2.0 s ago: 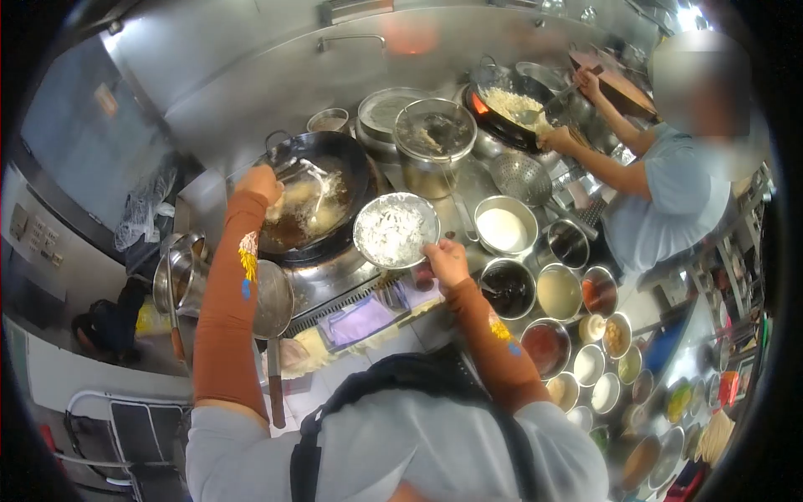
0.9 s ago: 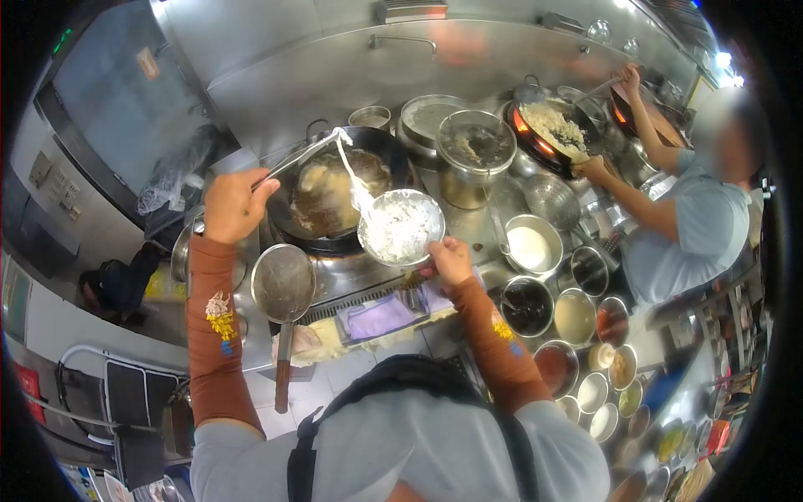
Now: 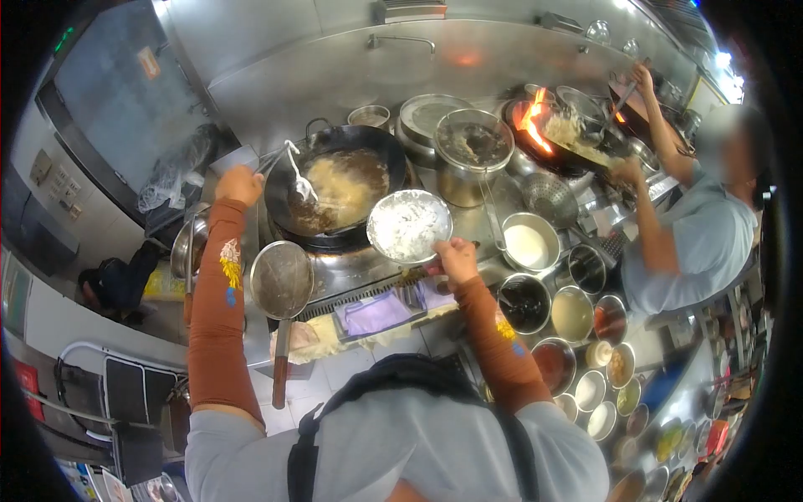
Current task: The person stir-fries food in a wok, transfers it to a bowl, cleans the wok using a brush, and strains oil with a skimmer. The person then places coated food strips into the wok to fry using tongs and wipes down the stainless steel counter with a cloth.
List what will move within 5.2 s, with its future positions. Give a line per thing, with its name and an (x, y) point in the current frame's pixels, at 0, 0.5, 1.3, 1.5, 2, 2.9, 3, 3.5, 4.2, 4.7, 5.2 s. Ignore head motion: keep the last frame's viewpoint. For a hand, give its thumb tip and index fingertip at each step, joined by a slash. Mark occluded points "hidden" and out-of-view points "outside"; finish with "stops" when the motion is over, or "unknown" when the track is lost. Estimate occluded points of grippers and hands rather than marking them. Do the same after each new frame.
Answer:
metal tongs: (269, 164) (353, 218) (353, 216) (332, 178) (322, 119) (349, 191) (339, 179) (316, 151) (360, 208) (343, 197) (344, 184)
small floury steel bowl: (409, 226) (398, 230) (387, 230) (395, 224) (421, 225) (391, 204) (391, 206) (410, 207) (387, 215) (390, 223) (398, 220)
white coated food strip: hidden hidden (388, 210) (371, 178) (370, 147) hidden hidden hidden hidden hidden hidden
left hand: (261, 176)/(249, 179) (335, 224)/(321, 216) (333, 232)/(323, 224) (314, 191)/(300, 188) (306, 136)/(298, 138) (326, 204)/(318, 198) (320, 190)/(311, 186) (303, 163)/(292, 165) (340, 219)/(330, 213) (321, 211)/(315, 204) (322, 196)/(315, 187)
right hand: (435, 243)/(432, 244) (426, 245)/(424, 249) (415, 243)/(412, 248) (423, 239)/(418, 243) (448, 243)/(444, 246) (421, 213)/(419, 217) (421, 215)/(420, 218) (437, 221)/(432, 220) (419, 225)/(420, 229) (421, 231)/(421, 235) (428, 227)/(429, 230)

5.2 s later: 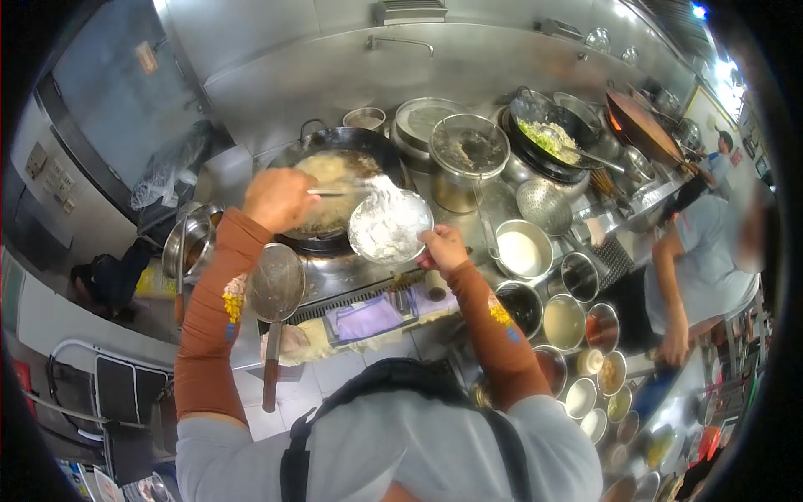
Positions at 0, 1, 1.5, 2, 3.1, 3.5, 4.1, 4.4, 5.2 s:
metal tongs: (338, 190) (345, 239) (353, 223) (328, 151) (327, 180) (339, 228) (359, 221) (324, 164) (240, 324)
small floury steel bowl: (391, 226) (388, 221) (379, 223) (404, 221) (388, 225) (392, 225) (383, 225) (389, 226) (373, 262)
white coated food strip: hidden hidden hidden hidden hidden hidden (390, 218) (358, 157) hidden
left hand: (315, 201)/(308, 192) (325, 249)/(312, 245) (329, 235)/(321, 231) (311, 162)/(298, 158) (305, 194)/(293, 192) (327, 230)/(318, 218) (336, 233)/(327, 227) (305, 178)/(293, 172) (231, 323)/(248, 330)
right hand: (421, 233)/(422, 236) (421, 231)/(419, 234) (411, 232)/(410, 237) (432, 233)/(430, 237) (418, 235)/(417, 239) (424, 236)/(422, 239) (416, 236)/(414, 241) (421, 237)/(417, 241) (405, 277)/(406, 280)

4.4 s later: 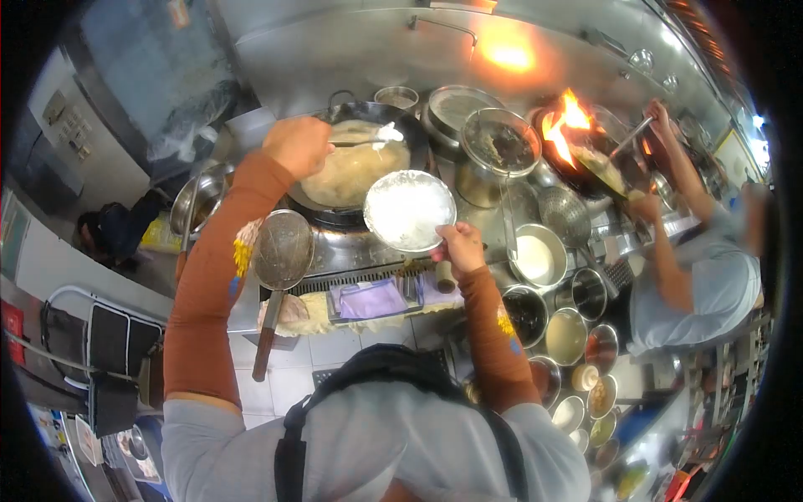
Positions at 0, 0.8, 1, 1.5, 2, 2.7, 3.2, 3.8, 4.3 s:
metal tongs: (353, 137) (241, 289) (214, 306) (214, 306) (214, 306) (214, 306) hidden hidden hidden
small floury steel bowl: (410, 211) (380, 247) (365, 271) (343, 356) outside outside stops
left hand: (330, 148)/(319, 141) (232, 287)/(249, 297) (205, 305)/(221, 307) (207, 324)/(219, 325) (309, 391)/(306, 394) (308, 417)/(309, 413) (310, 425)/(310, 421) stops
right hand: (441, 226)/(436, 231) (418, 265)/(419, 268) (403, 292)/(402, 295) (373, 385)/(373, 379) outside outside outside outside outside

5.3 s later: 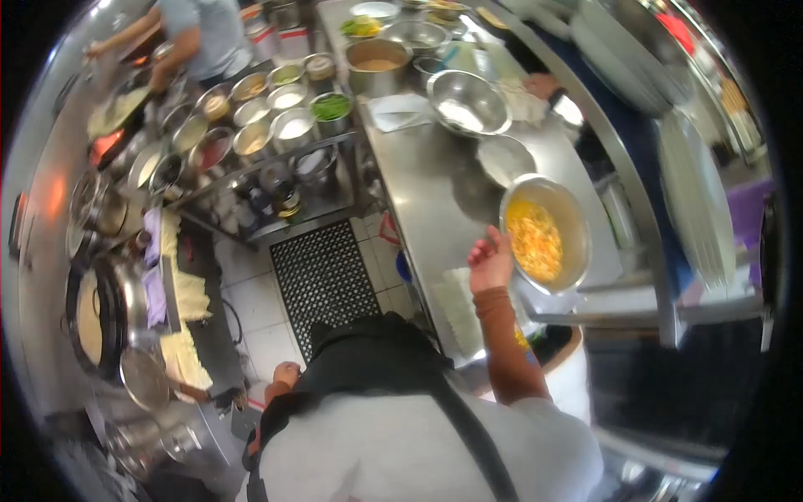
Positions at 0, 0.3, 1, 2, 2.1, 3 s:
left hand: (295, 367)/(298, 369) (300, 375)/(299, 373) (283, 332)/(283, 335) (295, 339)/(294, 344) (298, 336)/(298, 340) (308, 346)/(305, 348)
right hand: (508, 234)/(488, 229) (434, 241)/(426, 251) (458, 273)/(463, 267) (444, 253)/(458, 234) (438, 242)/(450, 221) (391, 240)/(396, 210)

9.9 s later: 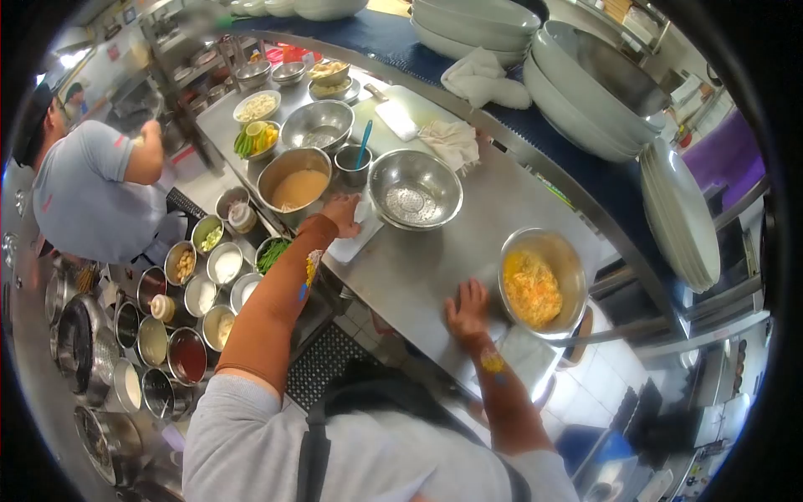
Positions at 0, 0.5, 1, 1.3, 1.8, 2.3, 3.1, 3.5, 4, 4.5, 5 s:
left hand: (356, 222)/(355, 198) (356, 253)/(353, 241) (347, 250)/(334, 243) stops

